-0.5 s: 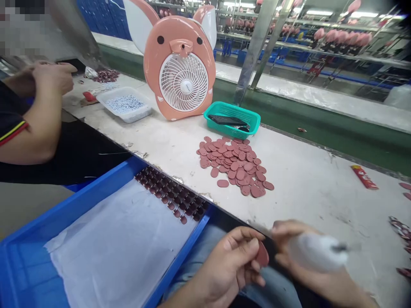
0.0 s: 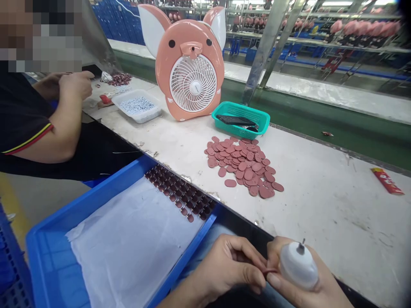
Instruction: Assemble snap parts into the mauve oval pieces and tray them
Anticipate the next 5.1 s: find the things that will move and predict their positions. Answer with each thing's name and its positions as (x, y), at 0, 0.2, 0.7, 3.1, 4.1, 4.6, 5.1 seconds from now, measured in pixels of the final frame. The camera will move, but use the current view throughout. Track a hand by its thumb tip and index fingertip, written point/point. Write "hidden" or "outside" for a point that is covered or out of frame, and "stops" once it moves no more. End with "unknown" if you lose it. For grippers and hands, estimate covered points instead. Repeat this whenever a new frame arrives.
translucent glue bottle: (299, 265) (295, 272) (282, 234) (345, 275) (306, 167) (305, 172) (305, 172)
mauve oval piece: (270, 270) (263, 266) (245, 259) (245, 241) hidden hidden (229, 218)
small maroon and white snap part: hidden hidden hidden hidden (291, 101) (291, 101) (354, 94)
left hand: (272, 288)/(262, 273) (264, 281)/(255, 268) (237, 259)/(248, 250) (250, 246)/(243, 230) unknown
right hand: (264, 272)/(274, 278) (258, 270)/(266, 275) (277, 234)/(279, 218) (355, 287)/(323, 249) (293, 170)/(292, 164) (287, 114)/(289, 112) (353, 94)/(342, 99)

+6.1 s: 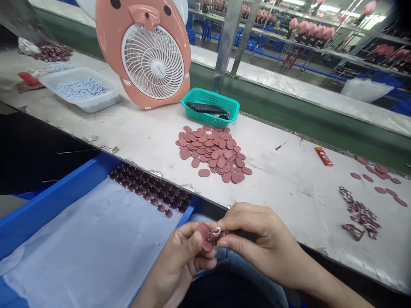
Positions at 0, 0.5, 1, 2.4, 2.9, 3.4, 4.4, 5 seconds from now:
mauve oval piece: (205, 237) (204, 236) (206, 239) (206, 240) (204, 236) (201, 233) (190, 203) (171, 216)
small maroon and white snap part: (215, 234) (213, 238) (217, 251) (215, 249) (213, 244) (208, 238) (185, 215) (163, 217)
left hand: (205, 231)/(210, 239) (201, 230)/(207, 238) (209, 239)/(211, 237) (208, 238)/(213, 239) (206, 232)/(211, 234) (202, 230)/(205, 230) (197, 218)/(187, 222) (172, 215)/(170, 218)
right hand: (218, 241)/(207, 233) (217, 243)/(202, 237) (224, 256)/(202, 246) (223, 252)/(209, 246) (219, 247)/(206, 245) (213, 243)/(203, 242) (197, 219)/(190, 211) (220, 225)/(213, 223)

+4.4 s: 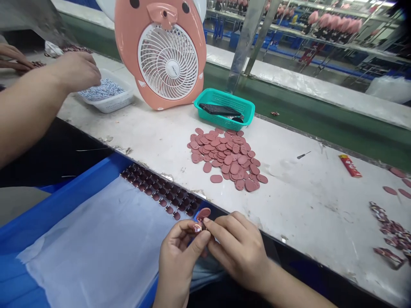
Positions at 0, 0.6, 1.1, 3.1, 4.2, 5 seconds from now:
translucent glue bottle: (289, 164) (289, 164) (289, 164) (289, 164) (283, 202) (270, 230)
mauve oval piece: (204, 214) (180, 219) (184, 220) stops
mauve oval piece: (216, 179) (216, 179) (216, 179) (216, 179) (235, 214) (224, 236)
small maroon and white snap part: (198, 226) (172, 219) (177, 220) (189, 215) stops
left hand: (211, 230)/(200, 232) (180, 218)/(179, 221) (184, 221)/(181, 220) (140, 188)/(136, 186) (239, 208)/(231, 204) (237, 237)/(228, 225)
right hand: (210, 231)/(204, 221) (235, 238)/(228, 237) (238, 235)/(233, 234) unknown

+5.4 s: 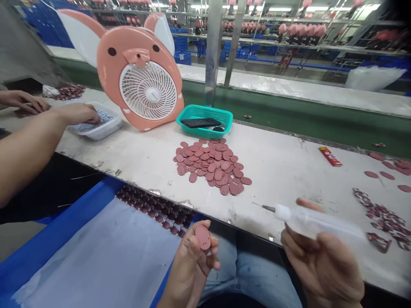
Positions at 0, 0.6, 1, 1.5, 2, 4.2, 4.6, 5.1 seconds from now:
translucent glue bottle: (318, 227) (300, 251) (283, 274) (281, 272) (286, 267) (268, 169) stops
mauve oval piece: (203, 237) (210, 252) (210, 254) (208, 253) (208, 253) (205, 247) (209, 258) (209, 255)
small maroon and white snap part: (247, 117) (247, 117) (247, 117) (247, 117) (247, 117) (249, 211) (206, 262) (203, 264)
left hand: (195, 235)/(207, 225) (208, 252)/(211, 232) (209, 251)/(210, 232) (206, 249)/(208, 232) (207, 250)/(209, 232) (202, 246)/(210, 233) (197, 264)/(208, 251) (198, 255)/(209, 250)

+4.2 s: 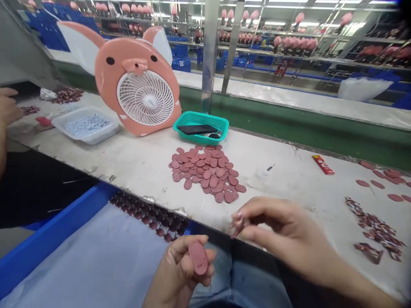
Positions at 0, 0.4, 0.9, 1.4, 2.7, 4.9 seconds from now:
mauve oval piece: (198, 258) (187, 283) (188, 277) (189, 285) (190, 277) (101, 212)
small maroon and white snap part: (238, 224) (185, 287) (183, 286) (177, 304) (181, 298) (105, 207)
left hand: (190, 261)/(201, 245) (184, 281)/(198, 264) (187, 271)/(200, 263) (193, 290)/(199, 270) (190, 276)/(201, 265) (107, 212)/(101, 211)
right hand: (241, 223)/(240, 220) (206, 281)/(200, 278) (206, 278)/(200, 279) (209, 299)/(192, 303) (196, 305)/(186, 294) unknown

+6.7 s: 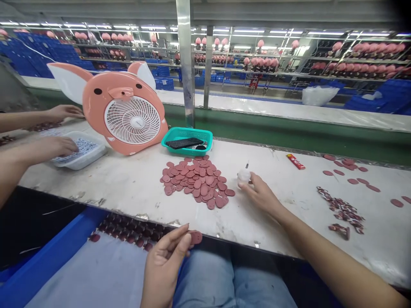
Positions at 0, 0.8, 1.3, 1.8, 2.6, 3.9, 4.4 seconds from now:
translucent glue bottle: (244, 178) (244, 244) (269, 264) (257, 261) (254, 257) (256, 172) (249, 172)
mauve oval piece: (195, 237) (194, 257) (201, 260) (202, 262) (200, 261) hidden hidden
left hand: (190, 234)/(187, 226) (192, 255)/(193, 244) (198, 259)/(200, 244) stops
right hand: (239, 183)/(239, 181) (237, 247)/(240, 228) (274, 274)/(257, 243) (257, 269)/(246, 244) (253, 262)/(245, 241) (250, 173)/(246, 169) (259, 185)/(256, 181)

